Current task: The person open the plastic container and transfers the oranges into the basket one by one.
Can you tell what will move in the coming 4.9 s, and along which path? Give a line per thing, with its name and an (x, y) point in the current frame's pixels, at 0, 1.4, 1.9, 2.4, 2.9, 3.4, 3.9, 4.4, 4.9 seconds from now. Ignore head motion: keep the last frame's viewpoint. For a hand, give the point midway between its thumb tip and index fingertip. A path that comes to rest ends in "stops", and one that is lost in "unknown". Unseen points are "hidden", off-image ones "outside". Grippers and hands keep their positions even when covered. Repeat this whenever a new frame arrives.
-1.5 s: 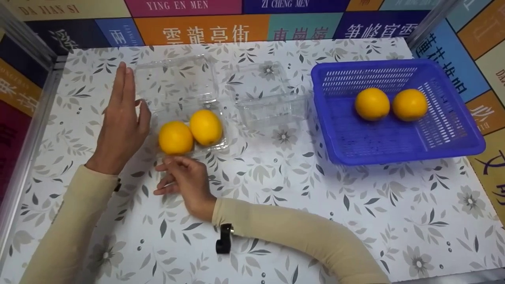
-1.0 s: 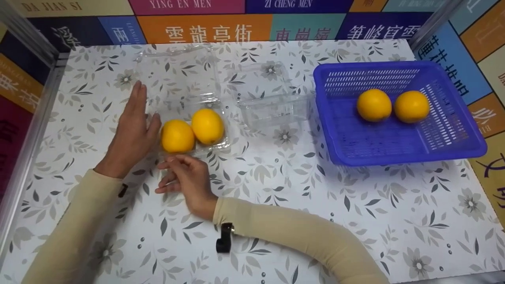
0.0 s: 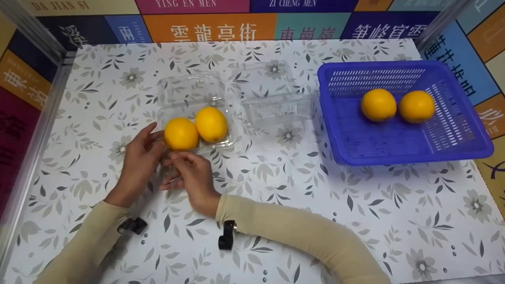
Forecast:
orange: (211, 125) (211, 125) (210, 124) (210, 123) (210, 121) (206, 116) (210, 113) (235, 109) (254, 104)
right hand: (174, 153) (191, 137) (207, 126) (208, 123) (212, 120) (212, 113) (214, 111) (238, 108) (257, 103)

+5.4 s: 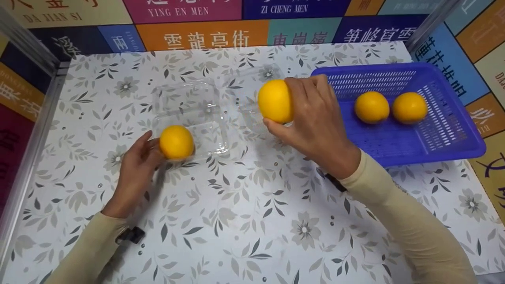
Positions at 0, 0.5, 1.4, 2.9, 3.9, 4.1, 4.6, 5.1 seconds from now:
orange: (277, 101) (319, 88) (357, 86) (343, 99) (339, 102) (339, 103) (340, 111) (336, 112)
right hand: (280, 99) (320, 85) (358, 83) (346, 100) (341, 103) (341, 103) (341, 95) (344, 67)

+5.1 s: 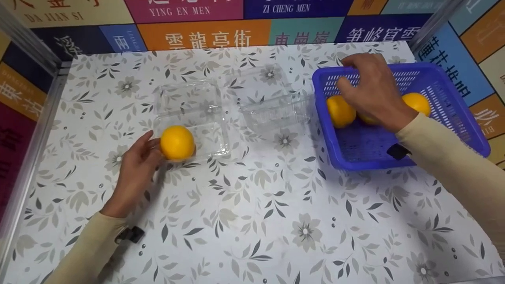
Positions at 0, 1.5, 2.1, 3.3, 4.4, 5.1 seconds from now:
orange: (178, 143) (178, 143) (178, 143) (177, 143) (178, 139) (184, 133)
right hand: (346, 68) (236, 114) (213, 125) (189, 132) (181, 140) (189, 132)

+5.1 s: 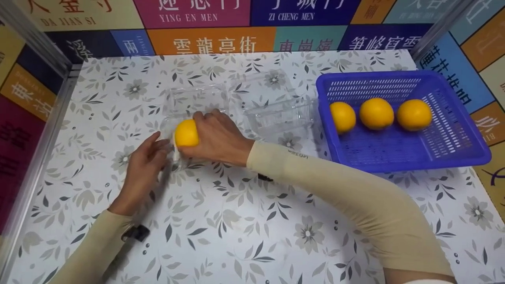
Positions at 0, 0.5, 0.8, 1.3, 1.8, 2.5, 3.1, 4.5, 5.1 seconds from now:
orange: (190, 135) (194, 130) (200, 129) (226, 126) (251, 118) (291, 103) (336, 103) (378, 129) (377, 135)
right hand: (195, 134) (200, 130) (206, 129) (230, 125) (255, 114) (294, 98) (340, 96) (382, 120) (382, 129)

